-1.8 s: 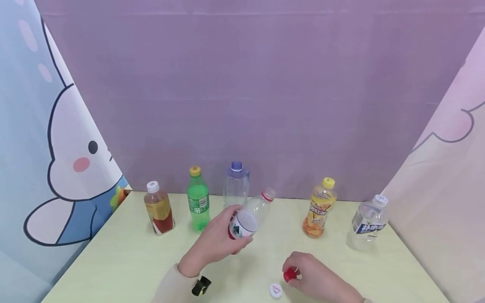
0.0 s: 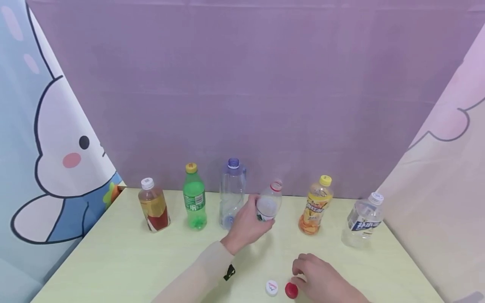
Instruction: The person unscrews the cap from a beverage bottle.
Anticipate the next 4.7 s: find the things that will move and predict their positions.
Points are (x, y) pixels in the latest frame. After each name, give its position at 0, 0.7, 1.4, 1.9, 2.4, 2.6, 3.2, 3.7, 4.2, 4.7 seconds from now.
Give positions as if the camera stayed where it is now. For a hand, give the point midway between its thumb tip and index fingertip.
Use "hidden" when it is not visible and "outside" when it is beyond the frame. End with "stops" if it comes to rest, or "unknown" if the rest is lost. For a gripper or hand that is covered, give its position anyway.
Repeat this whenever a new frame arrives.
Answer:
clear water bottle with red and white label: (268, 209) (271, 208) (272, 204) (271, 203) (272, 202) (272, 203) (271, 197) stops
iced tea bottle with yellow label: (315, 207) (315, 207) (315, 207) (315, 207) (312, 209) (312, 210) (304, 215) (288, 221) (266, 223) (257, 225)
yellow bottle cap: (325, 180) (325, 180) (325, 180) (325, 180) (322, 182) (320, 183) (313, 185) (301, 188) (287, 190) (279, 193)
left hand: (266, 209) (268, 209) (268, 205) (268, 205) (266, 209) (265, 212) (263, 227) (259, 224) (261, 225) (255, 225)
right hand: (292, 283) (304, 247) (323, 198) (322, 188) (319, 190) (317, 192) (310, 195) (295, 199) (276, 203) (267, 207)

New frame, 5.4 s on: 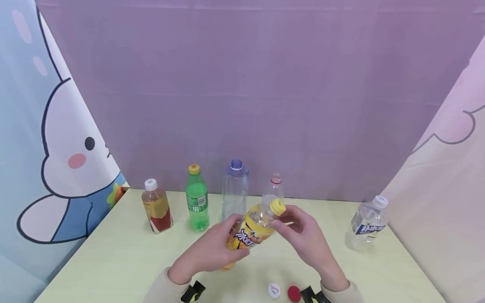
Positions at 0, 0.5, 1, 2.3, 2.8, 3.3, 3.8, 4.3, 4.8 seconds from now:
iced tea bottle with yellow label: (252, 231) (251, 236) (250, 237) (244, 236) (242, 235) stops
yellow bottle cap: (277, 206) (281, 225) (280, 225) (275, 225) (271, 224) stops
left hand: (249, 235) (244, 239) (242, 239) (234, 237) stops
right hand: (271, 217) (279, 223) (275, 227) (270, 227) stops

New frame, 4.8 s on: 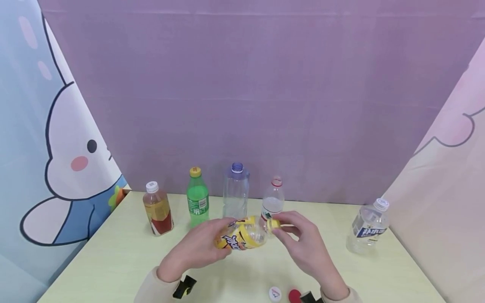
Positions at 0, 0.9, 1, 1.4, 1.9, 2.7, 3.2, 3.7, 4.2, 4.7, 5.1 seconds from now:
iced tea bottle with yellow label: (242, 235) (242, 236) (242, 236) (242, 236) (241, 236) (242, 236) (241, 235) (239, 230) (235, 224) (235, 221) (236, 220)
yellow bottle cap: (274, 224) (274, 226) (273, 227) (274, 225) (270, 228) (271, 228) (274, 227) (277, 222) (266, 241) (259, 263) (256, 281)
left hand: (233, 237) (232, 237) (232, 237) (233, 238) (232, 237) (232, 238) (231, 237) (229, 233) (227, 228) (228, 226) (229, 225)
right hand: (271, 226) (270, 229) (269, 229) (270, 227) (270, 229) (270, 230) (270, 229) (274, 224) (261, 244) (252, 268) (251, 287)

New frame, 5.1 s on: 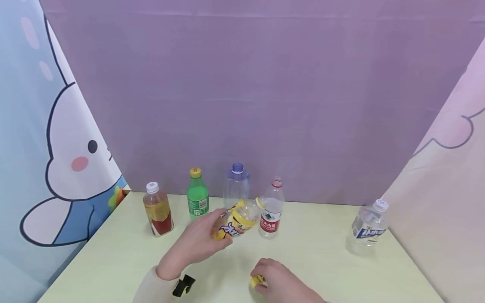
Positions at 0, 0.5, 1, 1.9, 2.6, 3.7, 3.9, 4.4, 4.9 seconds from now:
iced tea bottle with yellow label: (236, 221) (241, 223) (244, 225) (260, 234) (279, 229) (309, 220) (314, 222) (315, 218) (315, 213)
yellow bottle cap: (256, 281) (253, 290) stops
left hand: (229, 225) (233, 229) (237, 231) (252, 239) (276, 234) (306, 227) (309, 229) (310, 226) (309, 221)
right hand: (251, 287) (248, 297) (249, 298) (315, 237) (364, 215) (376, 211) (373, 210) stops

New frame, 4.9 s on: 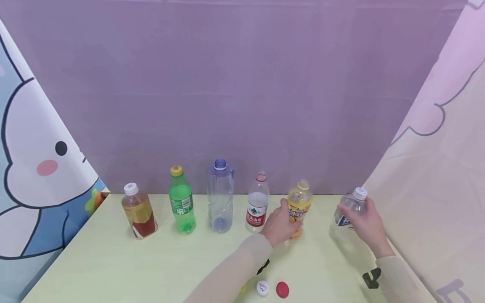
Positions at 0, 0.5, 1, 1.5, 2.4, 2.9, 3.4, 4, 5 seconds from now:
clear bottle with blue and white label: (348, 215) (348, 215) (347, 218) (345, 219) (323, 224) (308, 226) (286, 226) (259, 228) (238, 236)
white bottle cap: (360, 193) (360, 194) (360, 199) (357, 199) (346, 204) (331, 204) (308, 201) (281, 203) (267, 222)
left hand: (294, 213) (292, 212) (290, 214) (292, 222) (311, 231) (303, 236) (284, 239) (256, 238) (228, 244)
right hand: (352, 202) (351, 203) (346, 206) (341, 207) (326, 213) (313, 213) (294, 213) (270, 216) (271, 218)

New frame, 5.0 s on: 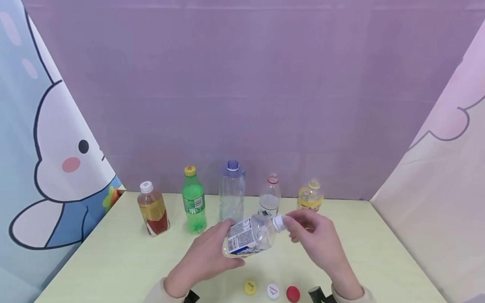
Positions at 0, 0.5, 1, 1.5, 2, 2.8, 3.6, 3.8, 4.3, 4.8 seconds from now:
right hand: (283, 220) (281, 228) (279, 229) (278, 229) (278, 232) (276, 224) stops

